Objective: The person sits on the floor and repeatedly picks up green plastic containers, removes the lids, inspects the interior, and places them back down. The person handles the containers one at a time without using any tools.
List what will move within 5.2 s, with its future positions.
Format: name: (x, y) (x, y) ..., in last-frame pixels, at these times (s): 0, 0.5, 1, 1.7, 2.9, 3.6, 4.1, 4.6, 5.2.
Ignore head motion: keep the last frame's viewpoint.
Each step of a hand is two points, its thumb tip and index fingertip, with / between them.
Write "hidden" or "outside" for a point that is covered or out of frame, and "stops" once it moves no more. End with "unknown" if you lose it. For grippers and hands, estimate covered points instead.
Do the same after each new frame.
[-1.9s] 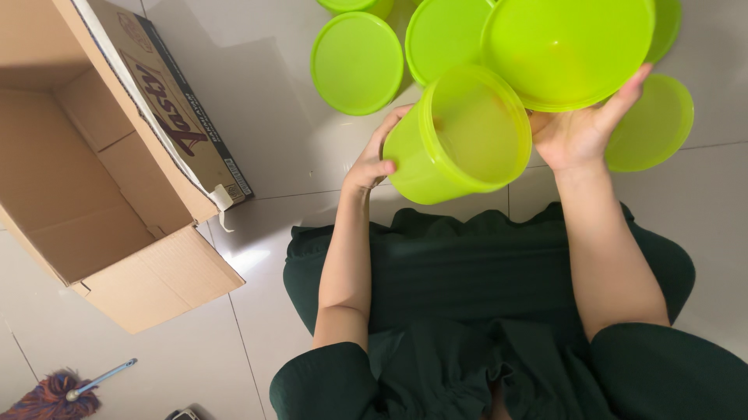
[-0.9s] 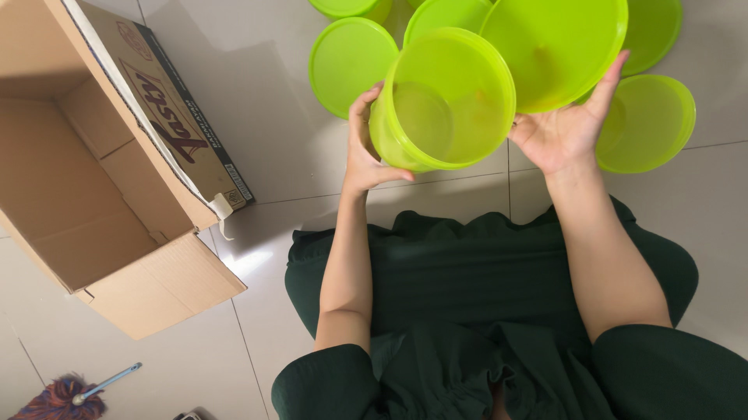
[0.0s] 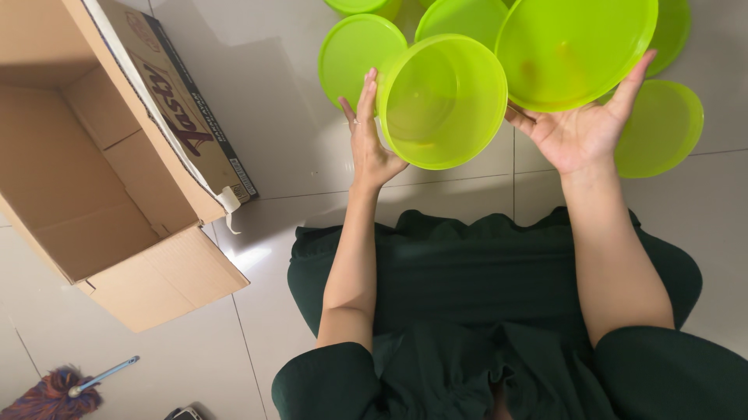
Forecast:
open green plastic container: (442, 102) (439, 99) (440, 91) (423, 88) (439, 103) (429, 100) (421, 98) stops
round green plastic lid: (576, 41) (575, 40) (570, 40) (570, 55) (569, 43) (552, 44) (558, 42) (561, 39) (547, 43)
left hand: (428, 137)/(371, 82) (428, 139)/(370, 81) (437, 166)/(388, 91) (427, 159)/(370, 88) (429, 150)/(370, 84) (421, 144)/(361, 85) (416, 142)/(355, 86) (414, 137)/(356, 85) (417, 140)/(362, 85)
right hand: (662, 58)/(551, 39) (660, 54)/(546, 32) (574, 104)/(596, 38) (511, 126)/(589, 60) (655, 54)/(543, 43) (624, 64)/(606, 42) (624, 60)/(625, 32) (609, 82)/(614, 43) (583, 72)/(591, 58)

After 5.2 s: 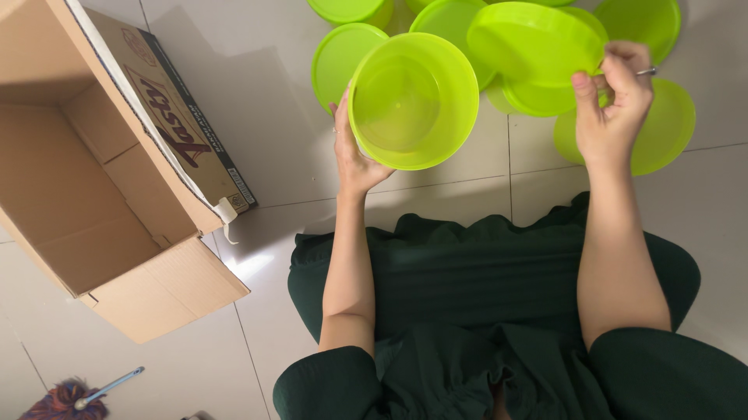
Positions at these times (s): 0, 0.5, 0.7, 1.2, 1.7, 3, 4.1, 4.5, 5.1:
open green plastic container: (413, 102) (420, 105) (422, 106) (415, 112) (420, 111) (406, 100) (391, 124) (397, 119) (418, 128)
round green plastic lid: (538, 44) (549, 36) (554, 34) (572, 25) (563, 26) (529, 47) (487, 140) (490, 139) (463, 186)
left hand: (411, 143)/(354, 91) (416, 147)/(354, 91) (414, 148)/(354, 92) (413, 142)/(345, 102) (416, 153)/(356, 95) (417, 163)/(376, 106) (414, 176)/(361, 127) (417, 175)/(360, 122) (422, 164)/(368, 116)
right hand: (574, 73)/(582, 58) (601, 58)/(578, 59) (603, 65)/(586, 58) (576, 74)/(588, 53) (571, 74)/(588, 50) (542, 93)/(530, 94) (507, 127)/(510, 115) (515, 125)/(523, 106) (451, 165)/(460, 91)

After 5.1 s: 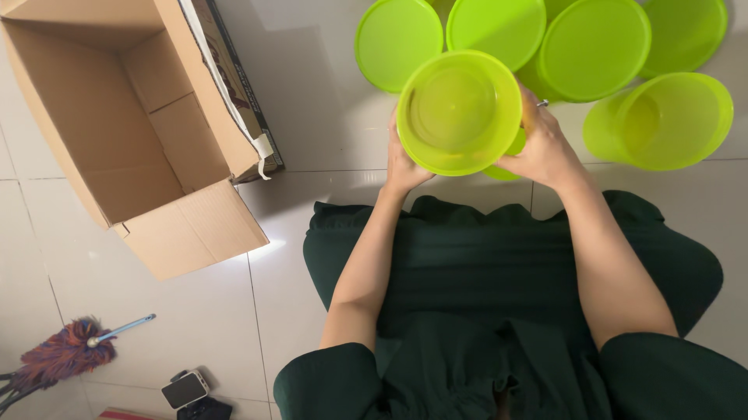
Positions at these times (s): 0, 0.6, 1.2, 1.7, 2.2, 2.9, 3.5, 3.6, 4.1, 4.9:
open green plastic container: (458, 112) (479, 111) (476, 86) (479, 91) (480, 87) (484, 102) (484, 101) (486, 99) (452, 105) (470, 104)
left hand: (456, 150)/(411, 96) (458, 147)/(414, 91) (445, 144)/(419, 88) (440, 142)/(425, 94) (441, 143)/(423, 94) (429, 135)/(423, 95) (431, 136)/(424, 91) (436, 139)/(424, 91) (394, 128)/(401, 90) (416, 117)/(422, 101)
right hand: (486, 152)/(506, 76) (483, 144)/(520, 82) (497, 135)/(527, 70) (527, 106)/(517, 80) (523, 109)/(519, 68) (500, 134)/(537, 75) (493, 131)/(534, 75) (494, 131)/(535, 73) (498, 133)/(513, 92) (523, 120)/(522, 79)

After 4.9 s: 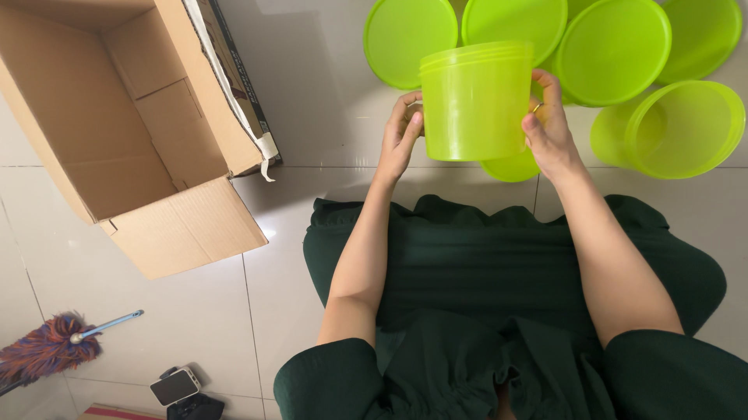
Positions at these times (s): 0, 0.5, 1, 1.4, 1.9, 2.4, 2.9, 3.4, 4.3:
open green plastic container: (477, 102) (477, 104) (483, 114) (478, 108) (481, 103) (484, 104) (484, 104) (468, 126) (451, 126)
left hand: (420, 113)/(427, 96) (423, 121)/(408, 89) (426, 114)/(425, 96) (424, 122)/(420, 82) (427, 134)/(433, 99) (431, 127)/(425, 87) (429, 129)/(424, 88) (417, 145)/(417, 114) (404, 139)/(412, 111)
right hand: (533, 121)/(531, 77) (547, 101)/(525, 74) (548, 93)/(504, 99) (544, 116)/(529, 74) (517, 158)/(541, 72) (501, 134)/(527, 71) (501, 133)/(530, 71) (494, 148)/(510, 91) (484, 151)/(485, 105)

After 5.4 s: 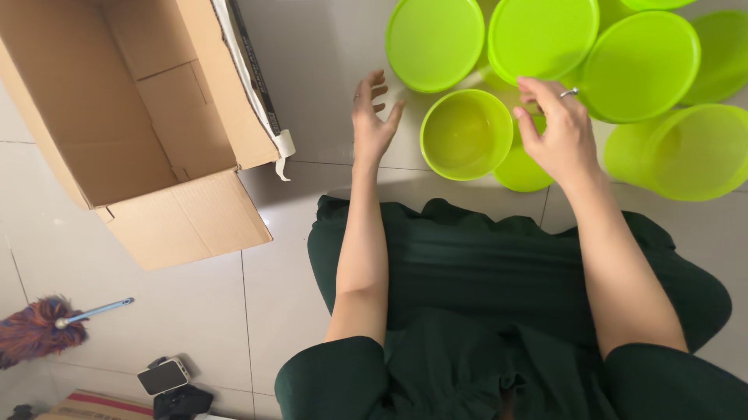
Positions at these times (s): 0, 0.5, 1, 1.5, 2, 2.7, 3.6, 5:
green plastic container with lid: (435, 42) (435, 42) (419, 34) (475, 67) (553, 92) (568, 64) (556, 70) (553, 71)
left hand: (402, 102)/(381, 72) (407, 97)/(379, 59) (401, 93)/(369, 57) (418, 123)/(399, 71) (501, 135)/(492, 58) (502, 124)/(491, 60) (497, 122)/(482, 51) (483, 101)/(477, 57)
right hand: (520, 112)/(522, 83) (488, 61)/(477, 30) (463, 69)/(473, 41) (516, 125)/(574, 67) (598, 106)/(612, 73) (624, 94)/(639, 48) (595, 105)/(611, 60) (610, 93)/(612, 54)

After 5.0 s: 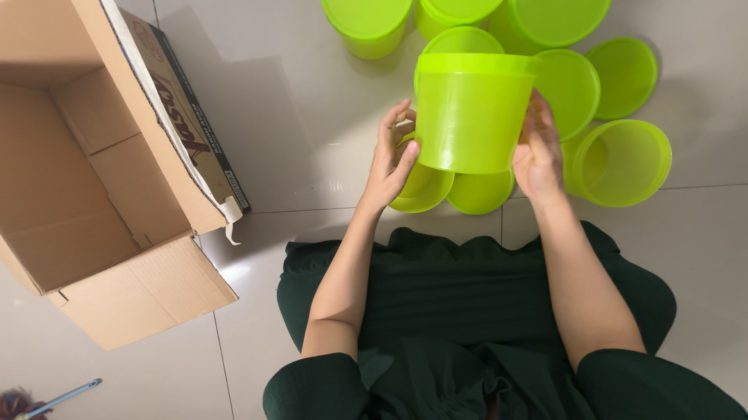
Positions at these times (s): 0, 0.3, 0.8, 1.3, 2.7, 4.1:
left hand: (419, 142)/(408, 103) (419, 141)/(419, 106) (420, 143)/(421, 107) (433, 157)/(422, 104) (412, 145)/(409, 99) (428, 151)/(413, 104)
right hand: (529, 124)/(528, 88) (530, 118)/(536, 90) (534, 129)/(546, 77) (518, 142)/(546, 82) (531, 129)/(535, 125) (520, 130)/(532, 93)

